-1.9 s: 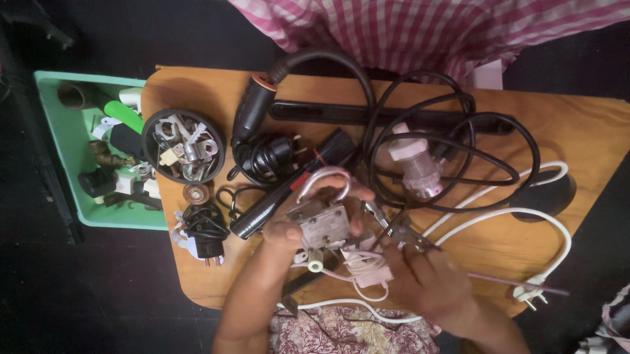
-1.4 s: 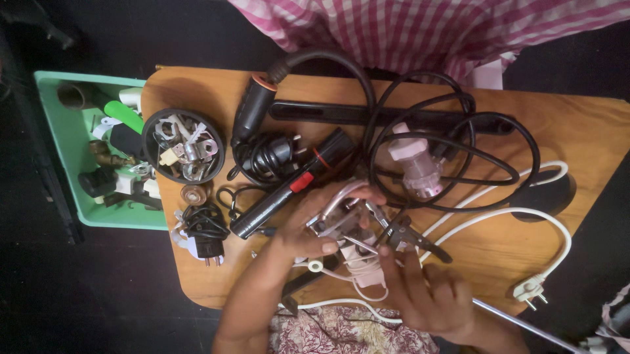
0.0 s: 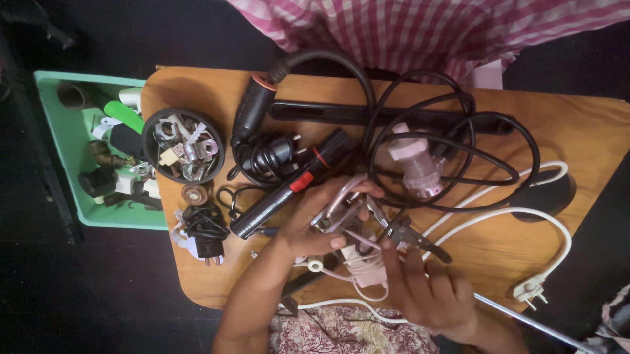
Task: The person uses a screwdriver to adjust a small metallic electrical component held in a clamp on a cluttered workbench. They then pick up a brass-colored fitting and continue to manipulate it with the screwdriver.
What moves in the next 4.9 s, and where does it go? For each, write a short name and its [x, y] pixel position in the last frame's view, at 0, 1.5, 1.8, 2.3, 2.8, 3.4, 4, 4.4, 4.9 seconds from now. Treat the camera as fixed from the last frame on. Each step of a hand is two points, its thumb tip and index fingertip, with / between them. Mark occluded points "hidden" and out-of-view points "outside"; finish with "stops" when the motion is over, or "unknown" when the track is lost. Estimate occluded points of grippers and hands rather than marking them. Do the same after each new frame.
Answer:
silver metal padlock: [341, 208] [349, 219] [336, 211] [334, 203] [341, 206] [331, 199] [334, 204] [332, 202] [336, 210]
long thin metal screwdriver: [474, 295] [462, 288] [478, 279] [474, 271] [468, 265] [482, 253] [480, 243] [470, 263] [473, 278]
left hand: [342, 244]/[369, 184] [361, 261]/[359, 184] [319, 261]/[352, 181] [327, 223]/[342, 166] [359, 241]/[337, 171] [351, 234]/[333, 169] [353, 245]/[338, 165] [352, 240]/[331, 154] [358, 236]/[343, 176]
right hand: [403, 254]/[392, 235] [386, 283]/[379, 254] [392, 244]/[400, 229] [387, 236]/[391, 224] [383, 237]/[394, 222] [396, 240]/[408, 217] [388, 238]/[418, 216] [393, 239]/[393, 228] [387, 238]/[402, 226]

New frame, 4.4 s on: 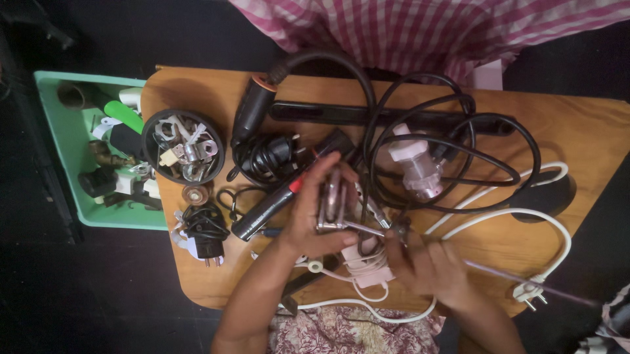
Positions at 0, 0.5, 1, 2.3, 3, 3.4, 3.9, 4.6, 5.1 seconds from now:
silver metal padlock: [333, 202] [337, 210] [342, 220] [345, 228] [328, 212] [330, 219] [346, 223] [325, 217] [326, 233]
long thin metal screwdriver: [471, 264] [474, 279] [462, 269] [460, 267] [471, 255] [465, 275] [468, 287] [462, 270] [471, 300]
left hand: [353, 240]/[332, 154] [359, 236]/[344, 176] [364, 240]/[360, 189] [368, 245]/[372, 199] [347, 231]/[317, 180] [318, 238]/[330, 185] [359, 251]/[360, 199] [315, 233]/[321, 182] [303, 257]/[340, 203]
right hand: [394, 239]/[394, 228] [387, 238]/[403, 226] [385, 249]/[396, 237] [398, 247]/[401, 245] [407, 250]/[415, 228] [423, 277]/[400, 241] [416, 273]/[401, 245] [435, 265]/[440, 261] [419, 293]/[404, 263]

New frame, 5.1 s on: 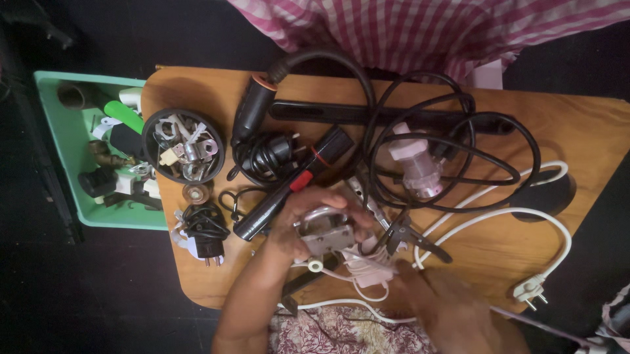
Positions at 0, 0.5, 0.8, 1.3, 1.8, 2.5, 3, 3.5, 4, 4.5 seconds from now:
silver metal padlock: [326, 233] [319, 222] [322, 220] [327, 221] [327, 224] [331, 223] [328, 216] [319, 222] [334, 222] [345, 220]
long thin metal screwdriver: [471, 300] [434, 247] [435, 229] [440, 220] [455, 250] [482, 294] [450, 252] [467, 267] [422, 261] [446, 280]
left hand: [303, 258]/[340, 203] [284, 240]/[329, 183] [296, 242]/[332, 179] [306, 244]/[339, 183] [303, 245]/[339, 187] [303, 246]/[348, 190] [302, 237]/[332, 176] [289, 235]/[319, 180] [303, 225]/[346, 178] [334, 247]/[356, 188]
right hand: [419, 293]/[404, 263] [399, 255]/[395, 233] [371, 268]/[363, 239] [406, 226]/[414, 209] [434, 257]/[449, 227] [418, 297]/[405, 284] [393, 252]/[402, 234] [394, 262]/[395, 250] [347, 277]/[347, 248] [390, 271]/[394, 239]

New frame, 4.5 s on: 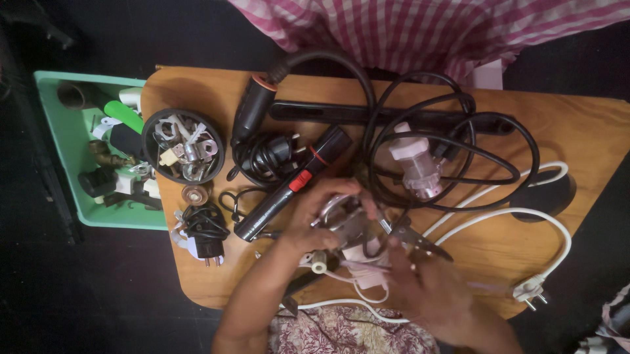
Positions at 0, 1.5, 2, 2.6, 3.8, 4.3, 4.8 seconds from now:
silver metal padlock: [346, 221] [344, 213] [346, 201] [342, 220] [354, 216] [341, 218] [339, 217]
long thin metal screwdriver: [448, 281] [465, 306] [466, 301] [463, 315] [461, 314] [465, 303] [471, 294]
left hand: [335, 248]/[358, 189] [353, 243]/[368, 187] [357, 240]/[355, 155] [325, 242]/[350, 183] [364, 265]/[368, 182] [361, 243]/[354, 191] [361, 234]/[357, 190]
right hand: [392, 272]/[396, 240] [404, 272]/[396, 253] [417, 278]/[406, 244] [420, 320]/[416, 284] [406, 277]/[411, 261] [404, 269]/[426, 255] [397, 260]/[417, 243]

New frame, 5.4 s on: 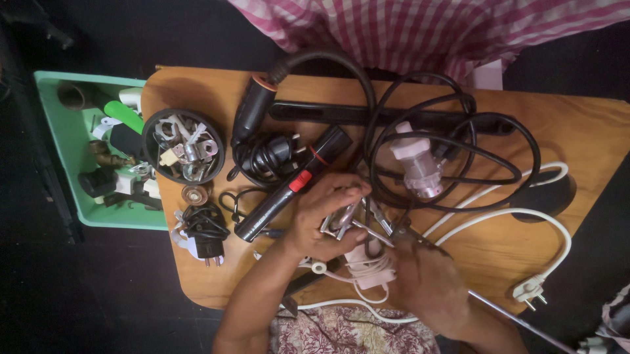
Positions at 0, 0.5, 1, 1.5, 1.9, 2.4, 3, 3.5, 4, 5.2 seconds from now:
silver metal padlock: [341, 216] [339, 215] [347, 217] [338, 203] [338, 202] [335, 207] [338, 201] [338, 197] [340, 198] [343, 200]
long thin metal screwdriver: [471, 292] [471, 288] [465, 257] [460, 249] [456, 243] [443, 249] [438, 234] [445, 244] [423, 257] [464, 239]
left hand: [362, 232]/[357, 190] [361, 232]/[353, 189] [368, 228]/[363, 186] [357, 216]/[345, 171] [352, 215]/[345, 172] [352, 229]/[339, 175] [319, 210]/[338, 163] [327, 213]/[342, 176] [332, 214]/[355, 186] [331, 210]/[341, 164]
right hand: [394, 258]/[406, 242] [393, 250]/[407, 237] [391, 236]/[400, 219] [444, 267]/[462, 260] [413, 230]/[427, 233] [397, 237]/[412, 228] [393, 220]/[408, 216] [385, 245]/[407, 222] [374, 264]/[381, 256] [402, 228]/[408, 204]

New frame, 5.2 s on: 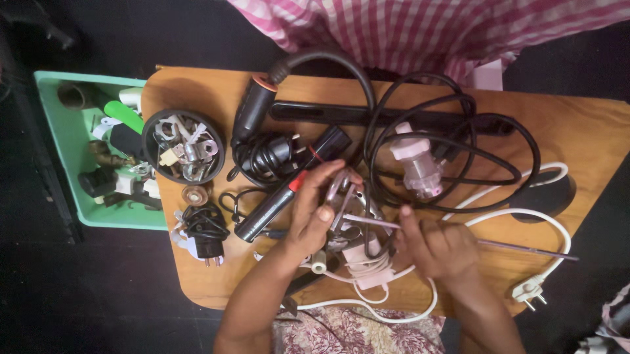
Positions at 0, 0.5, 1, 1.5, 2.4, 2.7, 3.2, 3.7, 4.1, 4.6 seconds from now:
silver metal padlock: [341, 199] [341, 199] [340, 200] [334, 218] [340, 207] stops
long thin metal screwdriver: [462, 238] [457, 242] [452, 247] [463, 295] [445, 267] [456, 246] [443, 240] [442, 242] [436, 240] [464, 246]
left hand: [329, 209]/[338, 163] [323, 207]/[342, 162] [323, 210]/[341, 163] [293, 219]/[336, 186] [320, 212]/[349, 171] [321, 213]/[349, 169] [330, 222]/[353, 173] stops
right hand: [400, 227]/[406, 203] [466, 242]/[471, 232] [404, 234]/[403, 222] [425, 277]/[415, 251] [403, 248]/[407, 228] [420, 226]/[430, 214] [407, 225]/[405, 206] [395, 222]/[404, 208] [396, 224]/[400, 206] [430, 253]/[432, 224]

